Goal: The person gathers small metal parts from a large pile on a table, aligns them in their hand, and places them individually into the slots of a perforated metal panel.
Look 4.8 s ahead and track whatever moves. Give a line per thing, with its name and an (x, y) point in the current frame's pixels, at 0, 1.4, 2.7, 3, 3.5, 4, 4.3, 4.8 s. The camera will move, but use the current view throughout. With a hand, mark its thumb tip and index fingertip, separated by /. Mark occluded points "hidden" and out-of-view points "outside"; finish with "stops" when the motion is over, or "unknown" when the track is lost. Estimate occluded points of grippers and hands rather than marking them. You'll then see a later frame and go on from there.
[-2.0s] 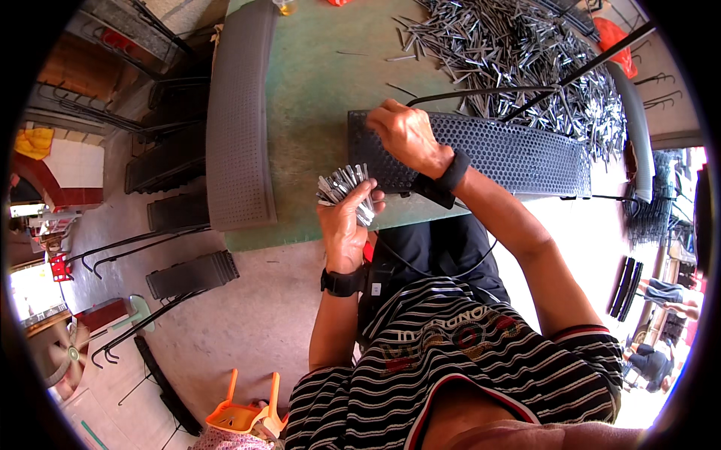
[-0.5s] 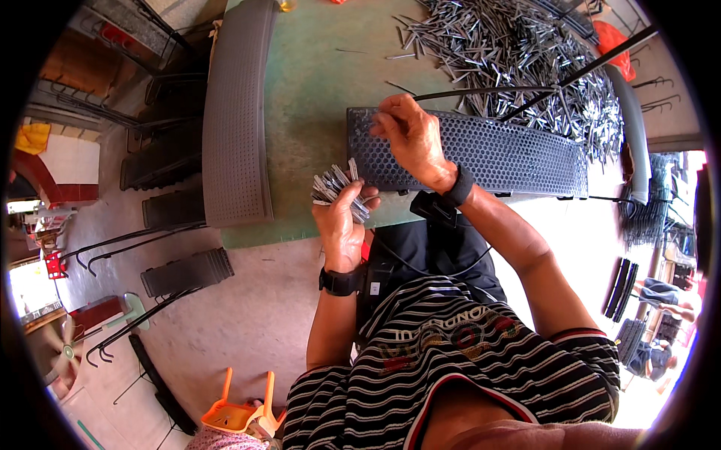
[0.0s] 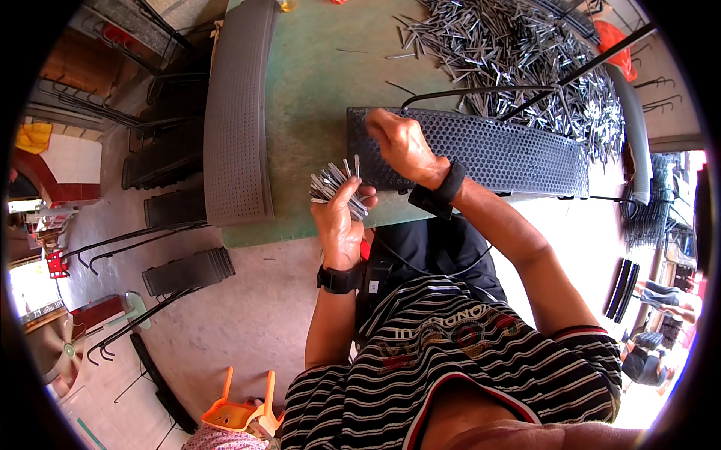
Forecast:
bundle of thin metal strips: (338, 188) (349, 179) stops
single thin metal strip: (357, 165) (378, 156) hidden hidden hidden hidden hidden hidden
left hand: (354, 178)/(349, 175) (370, 176)/(361, 166) (372, 176)/(365, 166) (371, 178)/(363, 170) (378, 177)/(369, 165) (366, 178)/(357, 168) (367, 176)/(358, 168) (374, 176)/(364, 165)
right hand: (375, 127)/(373, 122) (387, 133)/(387, 137) (407, 101)/(410, 95) (396, 107)/(399, 106) (403, 112)/(404, 110) (396, 113)/(398, 110) (383, 142)/(385, 144) (400, 112)/(405, 106)

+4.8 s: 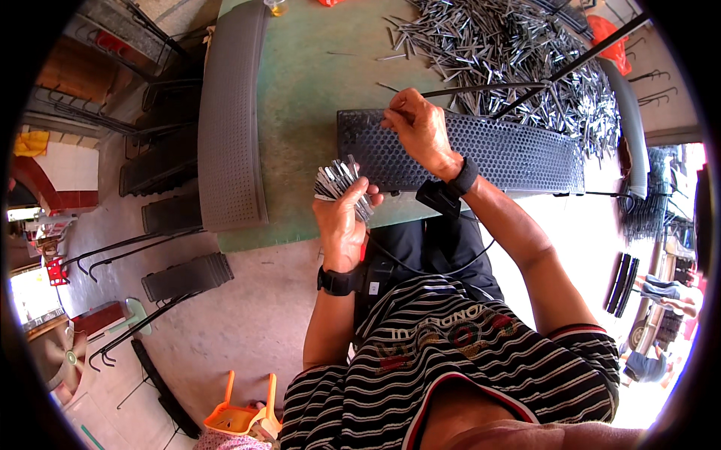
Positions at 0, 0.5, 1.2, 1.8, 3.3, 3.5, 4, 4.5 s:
bundle of thin metal strips: (341, 183) (340, 184) (339, 186) (341, 189) (326, 195) stops
left hand: (365, 179)/(355, 167) (367, 179)/(357, 170) (362, 184)/(355, 176) (364, 184)/(356, 175) (346, 190)/(340, 185) (349, 190)/(343, 181) (345, 192)/(339, 184) (341, 192)/(337, 186)
right hand: (389, 113)/(395, 107) (370, 146)/(374, 142) (375, 116)/(379, 111) (368, 150)/(368, 152) (362, 130)/(362, 126) (358, 146)/(359, 141) (355, 128)/(358, 120) (349, 152)/(353, 145)

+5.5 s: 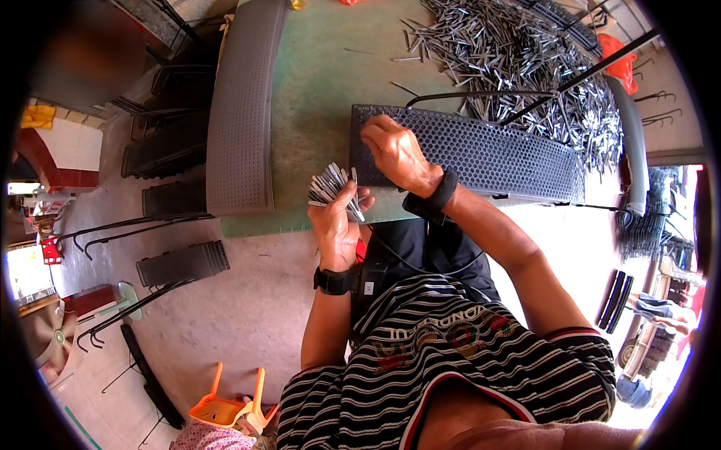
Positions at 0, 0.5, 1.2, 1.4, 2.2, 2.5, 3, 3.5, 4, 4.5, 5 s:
bundle of thin metal strips: (332, 187) (337, 186) (338, 188) (349, 185) (342, 189) (348, 188) (342, 188) (355, 181) (354, 182) (360, 181) (363, 182)
left hand: (351, 183)/(345, 175) (354, 183)/(349, 173) (356, 183)/(353, 176) (367, 181)/(363, 173) (362, 185)/(356, 177) (367, 185)/(363, 175) (364, 184)/(358, 177) (376, 183)/(370, 171) (375, 182)/(371, 177) (381, 181)/(375, 169) (385, 182)/(380, 172)
right hand: (371, 134)/(367, 131) (373, 131)/(376, 125) (366, 151)/(369, 146) (374, 155)/(377, 156) (377, 142)/(380, 138) (385, 130)/(385, 128) (371, 140)/(374, 136) (404, 114)/(409, 111) (392, 131)/(392, 128) (411, 109)/(414, 104) (395, 135)/(398, 131)

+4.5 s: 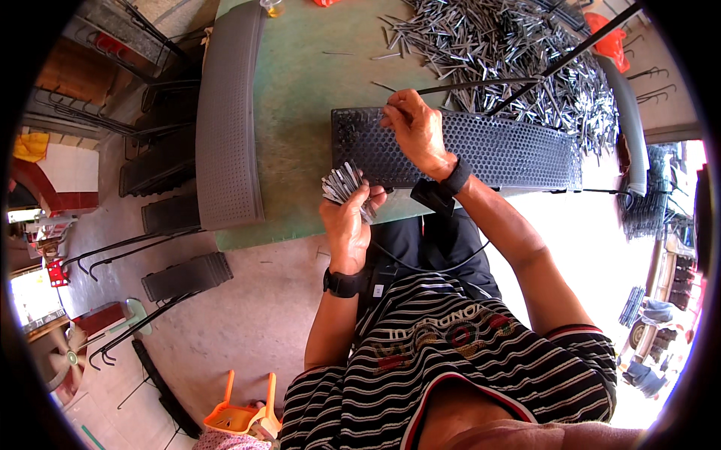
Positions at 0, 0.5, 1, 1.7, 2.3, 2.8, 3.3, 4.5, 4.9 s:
single thin metal strip: hidden hidden hidden hidden (361, 170) (376, 169) hidden hidden hidden
left hand: (366, 184)/(359, 173) (369, 185)/(364, 175) (370, 188)/(363, 171) (381, 186)/(377, 175) (376, 192)/(369, 177) (380, 191)/(377, 177) (371, 189)/(367, 184) (363, 188)/(357, 181) (362, 186)/(356, 176)
right hand: (390, 108)/(393, 103) (376, 136)/(379, 132) (395, 101)/(400, 100) (372, 154)/(371, 155) (397, 103)/(399, 100) (375, 146)/(377, 147) (385, 116)/(385, 109) (369, 127)/(370, 125) (368, 145)/(371, 144)

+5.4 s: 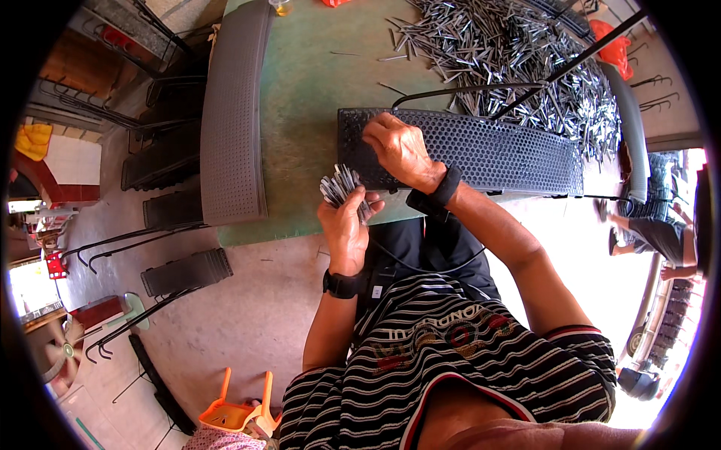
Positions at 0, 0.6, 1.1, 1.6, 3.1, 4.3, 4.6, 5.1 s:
bundle of thin metal strips: (341, 187) (345, 185) (343, 185) (346, 186) (333, 194) (330, 196) stops
left hand: (363, 187)/(356, 180) (365, 186)/(360, 176) (364, 183)/(360, 177) (368, 183)/(363, 178) (346, 189)/(345, 185) (348, 194)/(343, 189) stops
right hand: (370, 134)/(372, 130) (387, 121)/(391, 117) (383, 125)/(383, 122) (372, 150)/(375, 150) (356, 142)/(357, 138) (358, 142)/(360, 135) (357, 154)/(358, 144) (354, 157)/(358, 150)

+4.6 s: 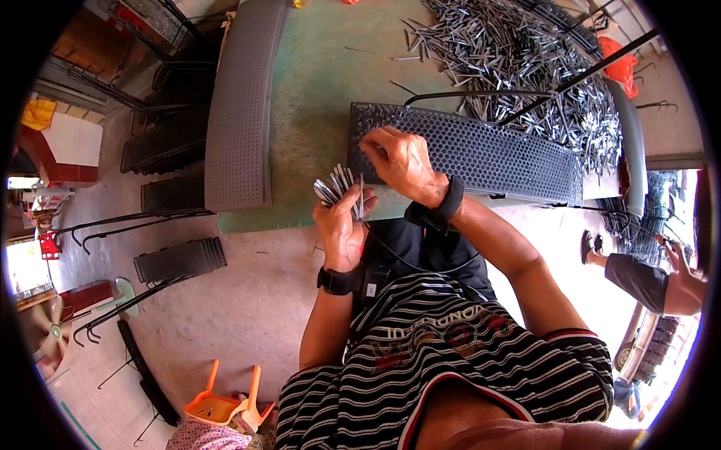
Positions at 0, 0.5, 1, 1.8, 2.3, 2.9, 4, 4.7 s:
bundle of thin metal strips: (337, 188) (333, 192) (337, 189) (342, 186) (339, 187) (341, 187) (339, 186) (351, 182)
left hand: (356, 185)/(350, 179) (353, 189)/(346, 183) (355, 188)/(349, 183) (363, 185)/(357, 180) (358, 187)/(353, 183) (359, 185)/(356, 179) (358, 183)/(353, 178) (368, 180)/(367, 177)
right hand: (367, 147)/(369, 138) (364, 151)/(367, 144) (370, 138)/(372, 129) (378, 146)/(379, 148) (370, 137)/(375, 133) (378, 131)/(383, 125) (371, 144)/(374, 141) (401, 128)/(401, 129)

